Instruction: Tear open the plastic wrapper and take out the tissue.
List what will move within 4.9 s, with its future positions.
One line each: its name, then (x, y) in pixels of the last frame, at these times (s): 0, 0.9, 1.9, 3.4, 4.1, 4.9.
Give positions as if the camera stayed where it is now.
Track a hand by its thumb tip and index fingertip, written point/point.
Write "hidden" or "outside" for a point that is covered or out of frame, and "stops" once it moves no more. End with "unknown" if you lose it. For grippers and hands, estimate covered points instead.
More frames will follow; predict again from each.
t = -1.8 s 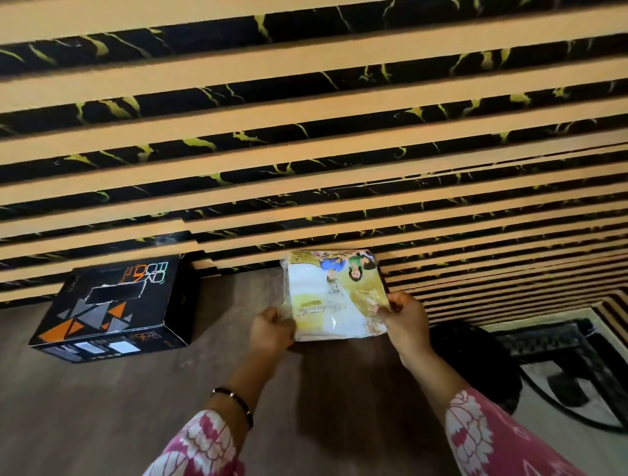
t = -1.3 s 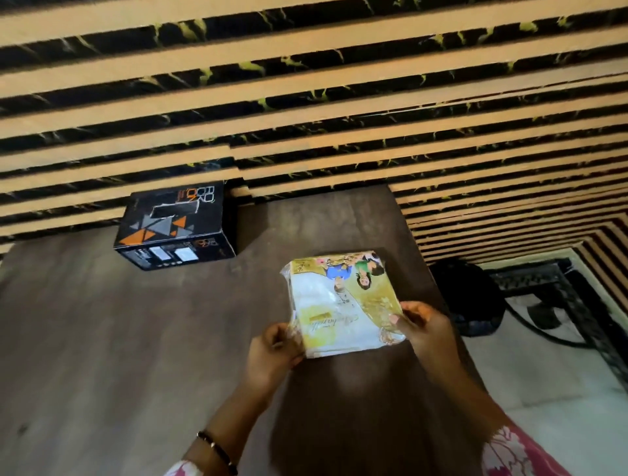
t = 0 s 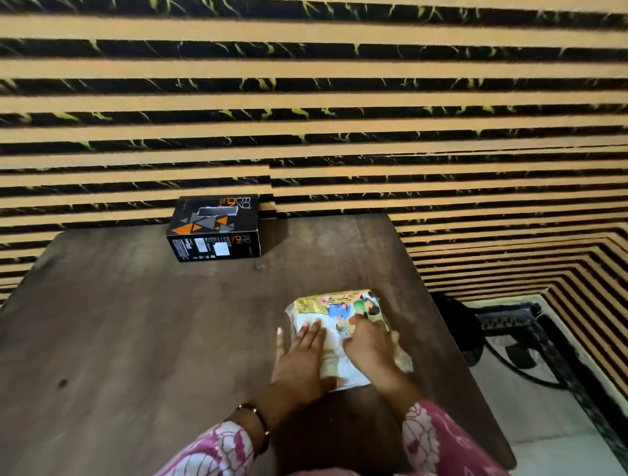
clear and yellow printed plastic wrapper: (343, 334) (341, 328) (344, 333) (352, 327) (349, 328) (355, 345)
stack of white tissues with orange border: (339, 343) (337, 333) (335, 329) (348, 329) (345, 335) (362, 351)
left hand: (343, 375)/(322, 320) (349, 367)/(326, 318) (355, 410)/(353, 393) (348, 327)/(344, 312) (337, 321)/(329, 311) (315, 332)/(295, 320)
right hand: (349, 334)/(352, 319) (360, 363)/(357, 335) (382, 399)/(374, 396) (377, 334)/(385, 323) (358, 337)/(354, 328) (389, 350)/(384, 340)

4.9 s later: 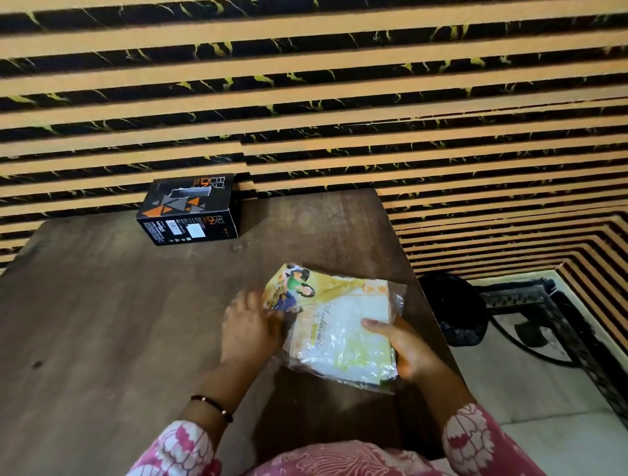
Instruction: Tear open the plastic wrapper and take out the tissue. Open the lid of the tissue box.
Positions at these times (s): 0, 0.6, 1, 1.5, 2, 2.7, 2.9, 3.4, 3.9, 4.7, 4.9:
clear and yellow printed plastic wrapper: (332, 324) (285, 326) (254, 330) (218, 336) (119, 355) (54, 360) (38, 363) (15, 374) stops
stack of white tissues with orange border: (345, 331) (376, 331) (376, 328) (375, 328) (349, 330) (369, 327) stops
black cardboard box with orange triangles: (188, 209) (188, 209) (188, 209) (188, 209) (188, 209) (188, 209) (188, 209) (188, 209) (187, 208) (176, 277) (171, 297)
left hand: (279, 311)/(262, 299) (263, 339)/(254, 307) (277, 349)/(269, 311) (281, 358)/(268, 317) (157, 371)/(148, 326) (14, 407)/(4, 379) (16, 398)/(0, 368) (150, 272)/(139, 241) (152, 241)/(150, 214) (120, 337)/(119, 303) (112, 349)/(105, 324)
right hand: (358, 328)/(357, 318) (394, 336)/(391, 316) (394, 324)/(392, 313) (380, 317)/(398, 310) (318, 311)/(335, 275) (90, 406)/(91, 367) (115, 388)/(118, 351) (207, 273)/(216, 254) (212, 222)/(220, 203) (215, 322)/(219, 294) (231, 333)/(227, 309)

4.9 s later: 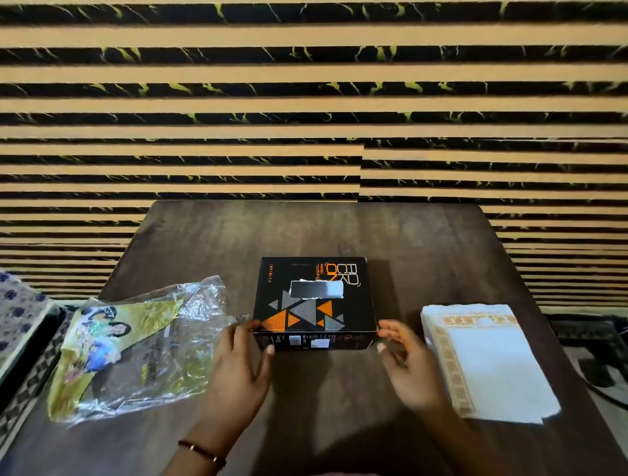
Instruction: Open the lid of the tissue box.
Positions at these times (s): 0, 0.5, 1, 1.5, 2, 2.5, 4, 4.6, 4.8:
black cardboard box with orange triangles: (314, 301) (304, 308) (299, 315) (301, 314) (301, 314) (301, 314) (305, 309) stops
left hand: (271, 348)/(260, 321) (336, 306)/(325, 273) (338, 305)/(320, 270) (338, 304)/(321, 266) (338, 303)/(321, 266) (338, 304)/(321, 266) (361, 351)/(351, 287) (361, 351)/(353, 287) (362, 346)/(352, 287)
right hand: (378, 347)/(376, 323) (372, 342)/(359, 330) (360, 313)/(360, 307) (362, 312)/(360, 304) (361, 314)/(362, 308) (361, 312)/(365, 312) (378, 361)/(366, 361) (363, 246)/(352, 255) (353, 248)/(337, 265)

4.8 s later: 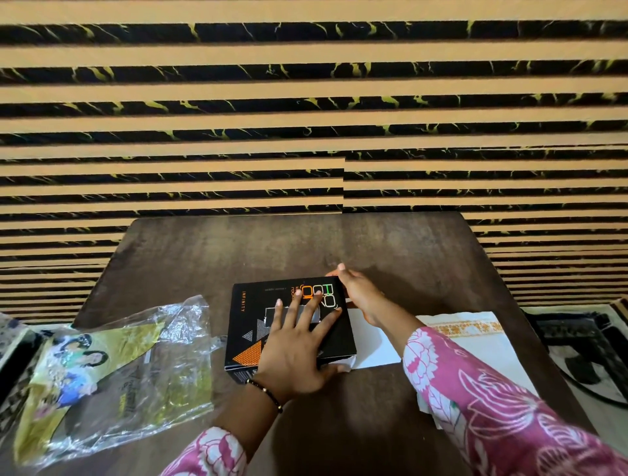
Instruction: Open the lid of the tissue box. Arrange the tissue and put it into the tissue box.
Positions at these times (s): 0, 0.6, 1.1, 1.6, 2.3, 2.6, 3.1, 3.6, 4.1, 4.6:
stack of white tissues with orange border: (476, 353) (476, 353) (478, 362) (476, 357) (473, 359) (479, 373) (498, 369) (525, 357) (515, 377) (508, 373)
left hand: (350, 363)/(338, 303) (384, 354)/(374, 312) (411, 404)/(420, 356) (427, 375)/(417, 355) (414, 356)/(419, 368) (473, 396)/(461, 389) (484, 363)/(476, 351) (495, 388)/(493, 342) (509, 405)/(473, 354) (498, 388)/(457, 336)
right hand: (338, 262)/(322, 280) (469, 335)/(465, 315) (455, 407)/(452, 366) (452, 390)/(460, 359) (442, 412)/(448, 369) (507, 362)/(516, 342) (522, 380)/(508, 368) (546, 399)/(528, 354) (558, 421)/(547, 316) (535, 383)/(534, 352)

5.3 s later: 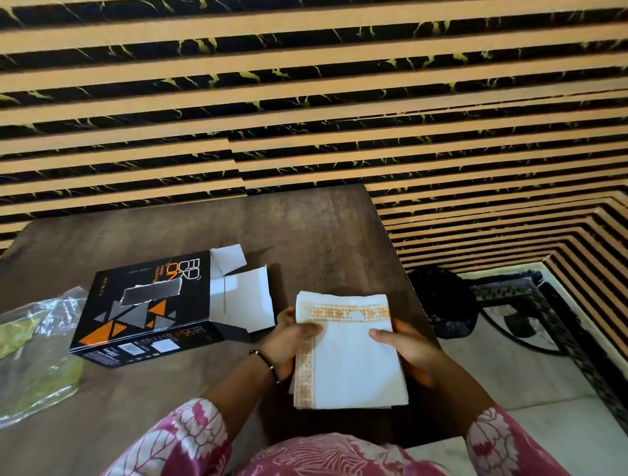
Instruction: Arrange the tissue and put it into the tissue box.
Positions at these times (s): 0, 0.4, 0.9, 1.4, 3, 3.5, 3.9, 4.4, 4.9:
stack of white tissues with orange border: (347, 350) (349, 341) (353, 321) (347, 322) (332, 282) (323, 273) (374, 305) (373, 305) (353, 317)
left hand: (327, 331)/(314, 313) (329, 328)/(336, 331) (322, 326)/(335, 319) (323, 329)/(337, 315) (200, 256)/(210, 251) (250, 274)/(251, 261) (312, 297)/(319, 315) (319, 292)/(328, 307) (332, 312)/(335, 304)
right hand: (369, 333)/(364, 323) (377, 317)/(360, 323) (384, 330)/(369, 307) (377, 337)/(352, 313) (398, 296)/(368, 300) unknown

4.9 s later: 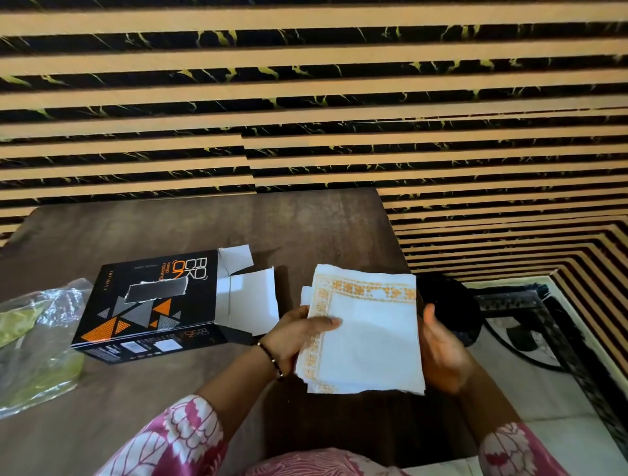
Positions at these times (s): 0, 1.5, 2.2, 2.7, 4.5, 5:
stack of white tissues with orange border: (362, 330) (345, 345) (345, 335) (345, 347) (347, 352) (351, 346)
left hand: (341, 324)/(343, 314) (320, 345)/(336, 334) (322, 327)/(336, 326) (324, 331)/(327, 332) (315, 346)/(318, 335) (336, 345)/(331, 313)
right hand: (416, 304)/(382, 305) (380, 317)/(367, 322) (380, 307)/(370, 310) (399, 325)/(396, 312) (374, 316)/(375, 315) (378, 324)/(369, 323)

